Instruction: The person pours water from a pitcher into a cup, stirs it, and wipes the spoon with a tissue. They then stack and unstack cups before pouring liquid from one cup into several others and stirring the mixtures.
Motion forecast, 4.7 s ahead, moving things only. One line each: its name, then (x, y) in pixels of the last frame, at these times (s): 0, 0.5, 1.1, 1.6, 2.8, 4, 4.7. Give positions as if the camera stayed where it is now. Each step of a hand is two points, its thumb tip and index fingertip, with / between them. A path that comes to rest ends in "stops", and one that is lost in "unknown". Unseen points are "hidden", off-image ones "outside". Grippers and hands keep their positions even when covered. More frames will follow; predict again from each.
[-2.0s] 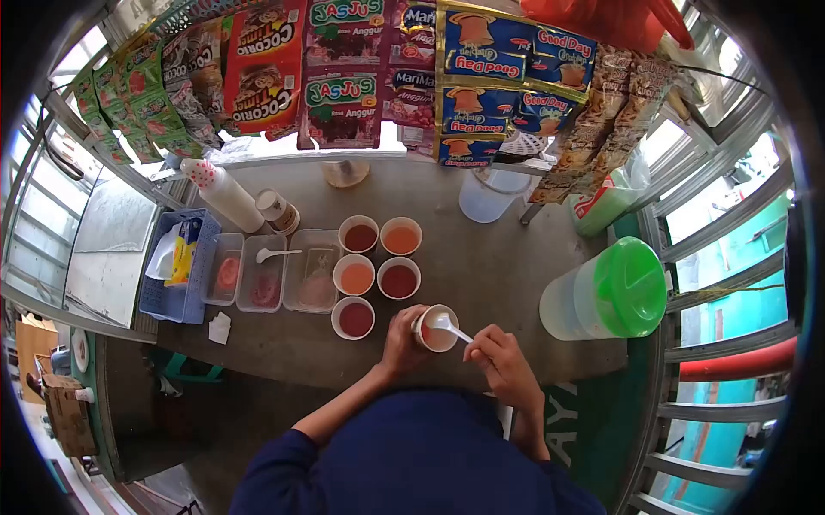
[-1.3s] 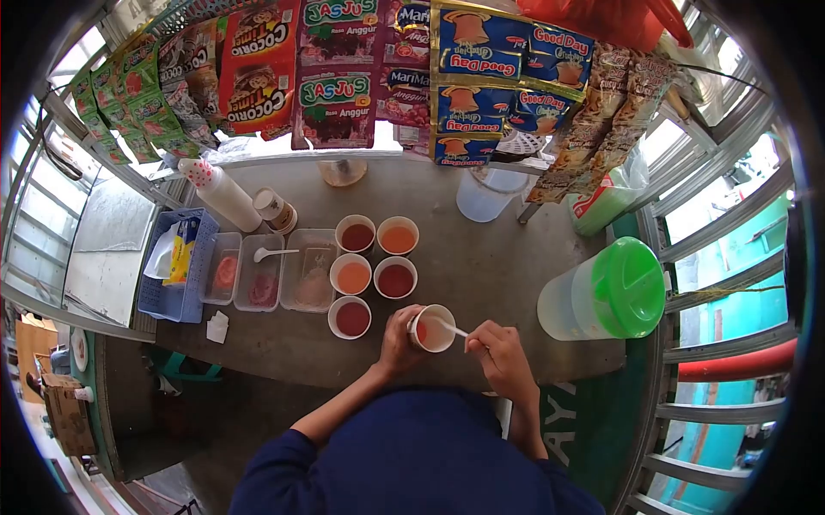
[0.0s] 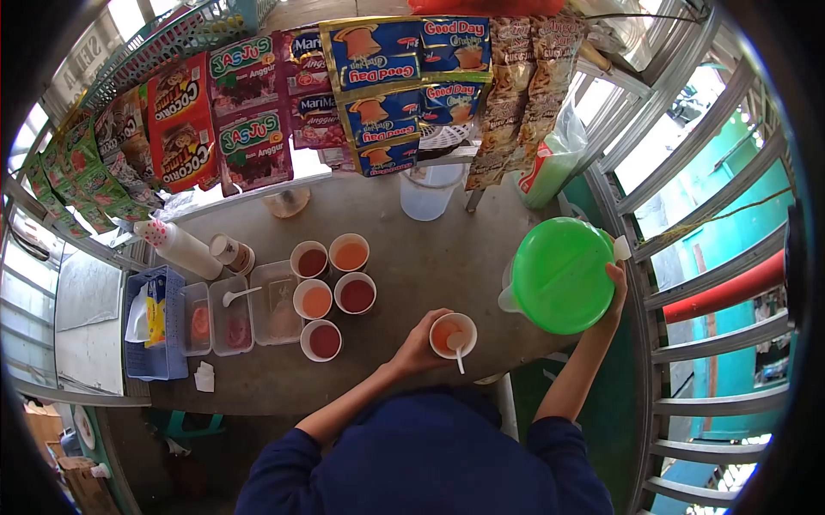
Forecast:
paper cup of orange drink: (452, 335) (446, 343) (434, 348) (431, 351) hidden (427, 351) (427, 352)
white plastic spoon: (459, 357) (452, 364) (441, 367) (439, 370) hidden (432, 370) (430, 370)
clear pitcher with green lid: (562, 276) (526, 302) (505, 312) (498, 315) (494, 319) stops
left hand: (457, 357)/(452, 313) (451, 367)/(451, 322) (442, 371)/(437, 327) (440, 374)/(435, 330) unknown
right hand: (613, 260)/(597, 236) (566, 299)/(560, 250) (539, 322)/(538, 264) (526, 327)/(526, 271) (520, 331)/(517, 273) stops

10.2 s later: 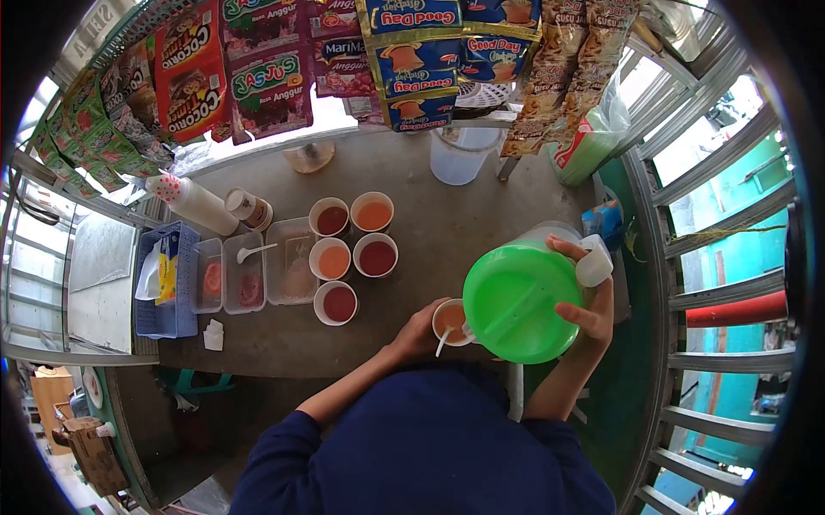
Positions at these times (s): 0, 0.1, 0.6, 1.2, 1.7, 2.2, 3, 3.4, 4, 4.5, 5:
paper cup of orange drink: (452, 322) (453, 322) (490, 304) (451, 295) (444, 296) stops
white plastic spoon: (443, 339) (444, 340) (475, 322) (440, 313) (438, 313) (449, 296) (447, 297) (453, 306) (451, 299) (447, 294) (452, 302)
clear pitcher with green lid: (525, 299) (527, 298) (579, 276) (601, 244) stops
left hand: (456, 339)/(454, 301) (457, 339)/(456, 301) (486, 332)/(486, 282) (451, 315)/(440, 276) (452, 312)/(432, 275) (462, 315)/(438, 273) stops
right hand: (559, 313)/(560, 243) (563, 311)/(563, 242) (634, 267)/(619, 225) (648, 263)/(655, 256) (430, 331)/(429, 319) (468, 299)/(463, 296) stops

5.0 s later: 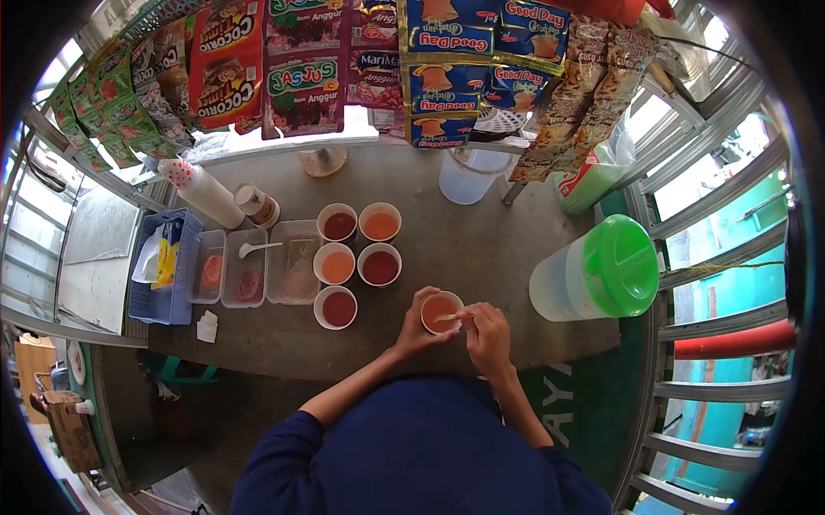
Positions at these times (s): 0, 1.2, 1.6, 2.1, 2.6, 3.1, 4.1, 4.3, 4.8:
left hand: (458, 333)/(436, 289) (458, 334)/(436, 289) (458, 334)/(437, 290) (457, 332)/(432, 291) (457, 332)/(430, 289) (457, 333)/(431, 289) (457, 333)/(431, 290) (457, 333)/(431, 290) (401, 369)/(386, 340)
right hand: (463, 314)/(461, 316) (467, 311)/(464, 315) (465, 312)/(463, 313) (461, 315)/(458, 315) (466, 317)/(464, 320) (463, 318)/(461, 321) (472, 309)/(468, 314) (467, 310)/(463, 314) (428, 340)/(462, 285)

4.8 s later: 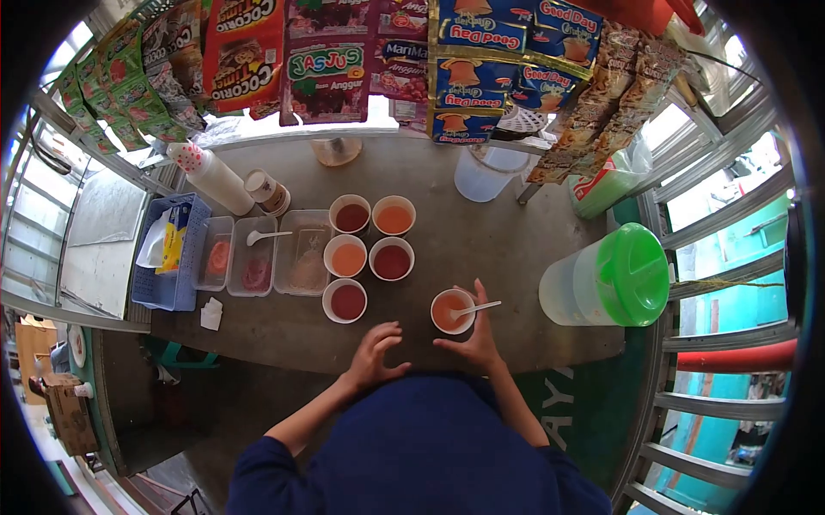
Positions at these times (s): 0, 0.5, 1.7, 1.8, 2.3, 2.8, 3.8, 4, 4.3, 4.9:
paper cup of orange drink: (452, 310) (404, 307) (392, 304) stops
white plastic spoon: (474, 308) (425, 298) (405, 307) (402, 310) (396, 314) (363, 329) (199, 310) (194, 286) (191, 282) (203, 290)
crumpled white tissue: (211, 314) (211, 314) (211, 314) (211, 314) (209, 313) (221, 315) (203, 298) (189, 279) (198, 276) (206, 282)
left hand: (408, 366)/(395, 336) (325, 347)/(308, 334) (327, 350)/(311, 337) (326, 349)/(311, 336) (213, 315)/(202, 309) (221, 315)/(217, 308) (216, 321)/(203, 312) (201, 297)/(179, 280) (207, 292)/(194, 279) (211, 298)/(206, 280)
right hand: (437, 338)/(474, 284) (389, 325)/(414, 288) (422, 296)/(416, 298) (428, 300)/(419, 304) (438, 321)/(425, 326) (381, 358)/(378, 351) (215, 328)/(213, 325) (214, 304)/(209, 303) (209, 296)/(206, 297) (220, 304)/(218, 307)

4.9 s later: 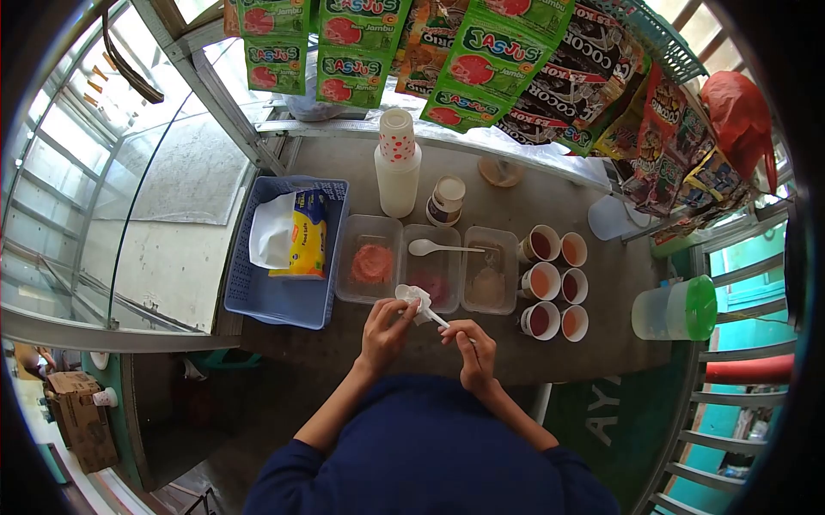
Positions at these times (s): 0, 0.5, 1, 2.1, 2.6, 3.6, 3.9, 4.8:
white plastic spoon: (431, 314) (431, 323) (432, 326) (445, 314) (460, 319) (386, 242) stops
crumpled white tissue: (415, 301) (416, 310) (408, 306) (415, 307) (420, 312) (384, 337) (385, 340) hidden
short stack of printed paper cups: (446, 201) (446, 201) (446, 201) (446, 201) (446, 201) (446, 201) (447, 200) (461, 276)
left hand: (407, 318)/(419, 299) (411, 316)/(411, 305) (402, 308)/(397, 300) (411, 312)/(417, 299) (415, 314)/(421, 301) (379, 337)/(375, 327) (381, 326)/(375, 315) (420, 279)/(432, 274)
right hand: (462, 330)/(447, 333) (456, 343)/(446, 346) (456, 352)/(450, 355) (499, 316)/(483, 328) (512, 316)/(499, 328) (406, 241)/(398, 234) (437, 211)/(456, 190) (472, 265)/(487, 228)

